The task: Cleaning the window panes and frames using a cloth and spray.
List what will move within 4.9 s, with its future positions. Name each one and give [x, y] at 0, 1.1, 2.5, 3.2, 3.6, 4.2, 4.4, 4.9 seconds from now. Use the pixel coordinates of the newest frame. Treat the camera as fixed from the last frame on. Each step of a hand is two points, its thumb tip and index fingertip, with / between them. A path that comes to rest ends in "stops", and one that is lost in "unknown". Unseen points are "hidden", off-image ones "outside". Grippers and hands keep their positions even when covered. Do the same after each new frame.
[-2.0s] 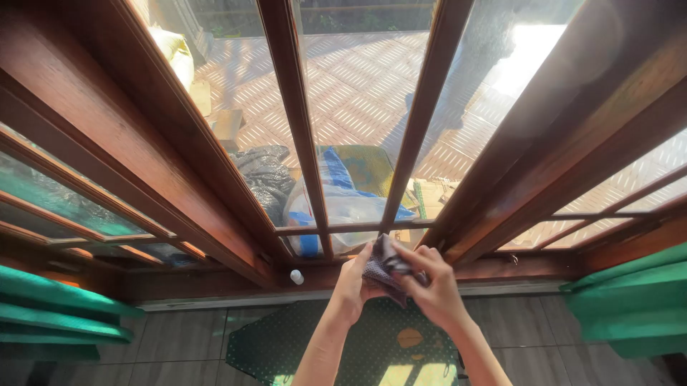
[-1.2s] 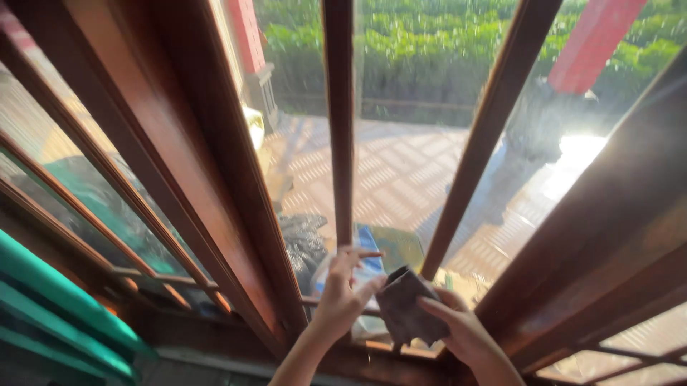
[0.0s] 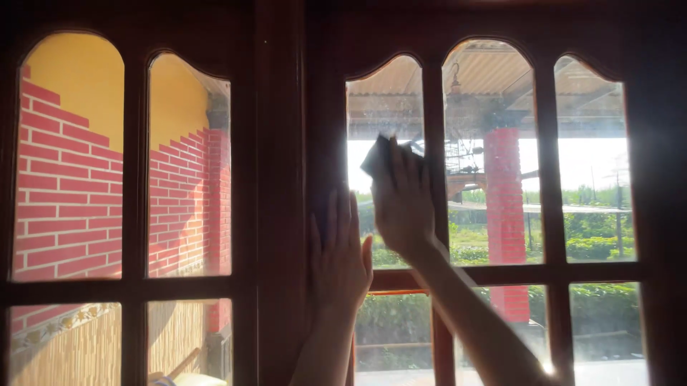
grey-purple cleaning cloth: [386, 160] [402, 91] [390, 106] [438, 325] outside outside outside outside
left hand: [372, 234]/[350, 196] [385, 235]/[355, 192] [366, 234]/[339, 190] outside/[337, 352] outside outside outside outside
right hand: [376, 186]/[382, 144] [357, 112]/[394, 69] [371, 127]/[380, 89] [426, 351]/[407, 317] outside outside outside outside

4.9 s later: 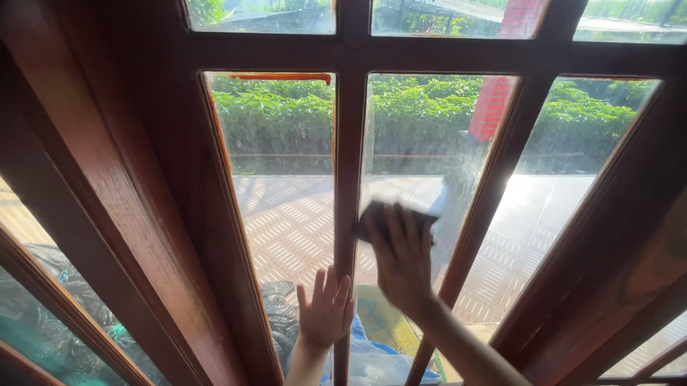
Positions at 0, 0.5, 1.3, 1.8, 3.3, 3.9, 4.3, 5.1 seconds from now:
grey-purple cleaning cloth: [395, 223] [406, 145] outside outside outside outside outside outside
left hand: [351, 300]/[344, 274] [350, 304]/[345, 280] outside outside outside outside outside outside
right hand: [384, 250]/[372, 219] [391, 172]/[380, 133] outside outside outside outside outside outside

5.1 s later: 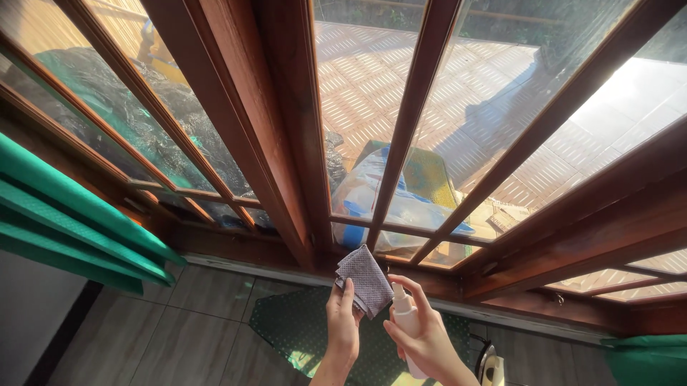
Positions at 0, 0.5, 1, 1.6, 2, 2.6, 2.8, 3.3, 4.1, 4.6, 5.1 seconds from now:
grey-purple cleaning cloth: [365, 281] [367, 282] [364, 284] [363, 287] [358, 289] [320, 335] [317, 330] [319, 318] [378, 287] [492, 210] [408, 154]
small white spray bottle: [408, 325] [412, 328] [430, 328] [430, 326] [420, 319] [365, 277] [350, 263] [346, 256] [345, 254] hidden hidden
left hand: [346, 281]/[354, 271] [348, 283]/[356, 272] [345, 287]/[352, 274] [344, 288]/[351, 276] [339, 291]/[347, 279] [309, 348]/[309, 333] [308, 340]/[302, 328] [302, 322]/[305, 315] [364, 281]/[367, 277] [456, 185]/[458, 164] [266, 15]/outside
right hand: [384, 327]/[389, 275] [389, 324]/[394, 284] [409, 326]/[417, 288] [409, 320]/[420, 280] [397, 321]/[419, 277] [361, 281]/[364, 267] [348, 266]/[353, 254] [345, 258]/[348, 248] [399, 274]/[363, 267] [524, 197]/[487, 185] [437, 131]/[410, 125]

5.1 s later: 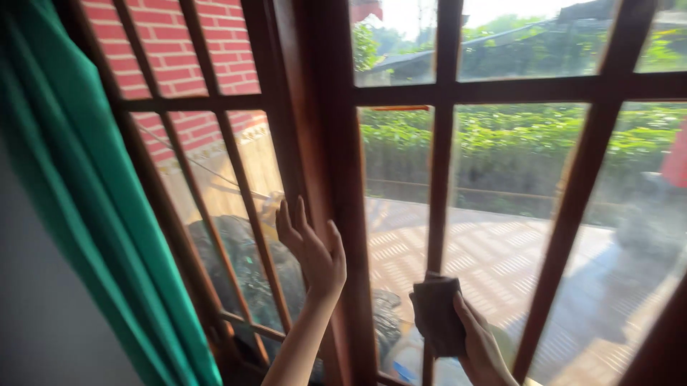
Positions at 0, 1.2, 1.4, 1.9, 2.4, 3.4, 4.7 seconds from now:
grey-purple cleaning cloth: [438, 315] [327, 164] [336, 223] [317, 74] outside outside [349, 307]
left hand: [329, 221]/[299, 199] [309, 207]/[292, 179] [313, 209]/[293, 182] unknown
right hand: [460, 297]/[440, 290] [334, 190]/[338, 154] [341, 237]/[344, 207] [327, 102]/[330, 58] outside [344, 37]/outside [348, 312]/[352, 300]

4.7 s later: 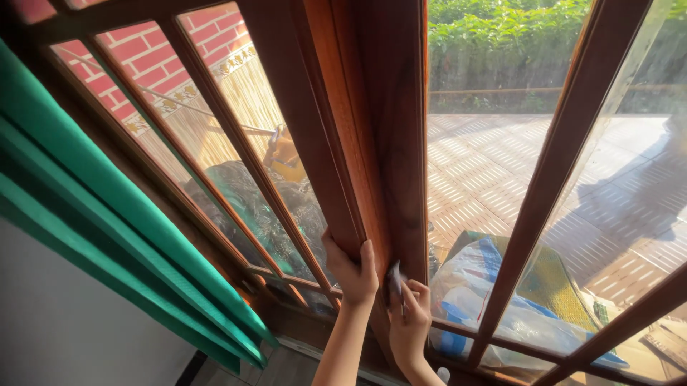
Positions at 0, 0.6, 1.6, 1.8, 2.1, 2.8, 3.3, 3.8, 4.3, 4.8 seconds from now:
grey-purple cleaning cloth: [395, 285] [396, 306] [397, 294] [401, 320] [392, 284] [394, 280] [392, 292] [399, 317] [403, 321] [394, 257]
left hand: [367, 241]/[336, 220] [360, 248]/[334, 221] [374, 256]/[359, 228] [369, 257]/[354, 229] [367, 261]/[346, 234] [360, 264]/[339, 237] [356, 262]/[335, 236] [362, 278]/[338, 259] [365, 282]/[344, 262] [376, 285]/[363, 251]
right hand: [395, 291]/[397, 275] [394, 309]/[397, 296] [395, 304]/[396, 289] [398, 322]/[400, 314] [391, 305]/[393, 283] [396, 301]/[397, 276] [393, 307]/[396, 287] [398, 327]/[401, 309] [399, 326]/[403, 316] [399, 262]/[394, 242]

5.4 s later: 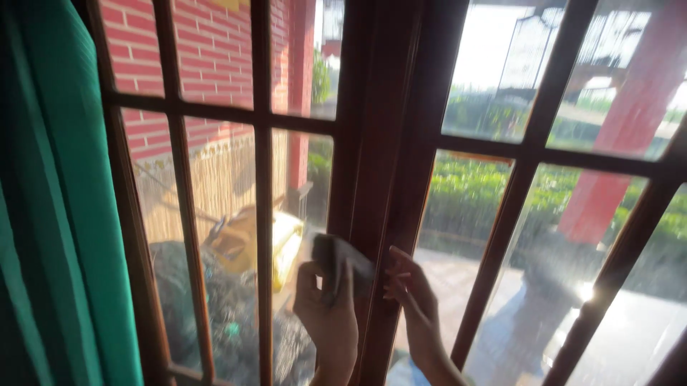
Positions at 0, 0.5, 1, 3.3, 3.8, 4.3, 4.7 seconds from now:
grey-purple cleaning cloth: [341, 266] [389, 172] [386, 110] [358, 249] [372, 157] [345, 258] outside
left hand: [346, 264]/[335, 269] [411, 204]/[406, 160] [422, 144]/[409, 100] [365, 260]/[362, 227] [376, 168]/[374, 135] [348, 281]/[358, 247] outside/[337, 383]

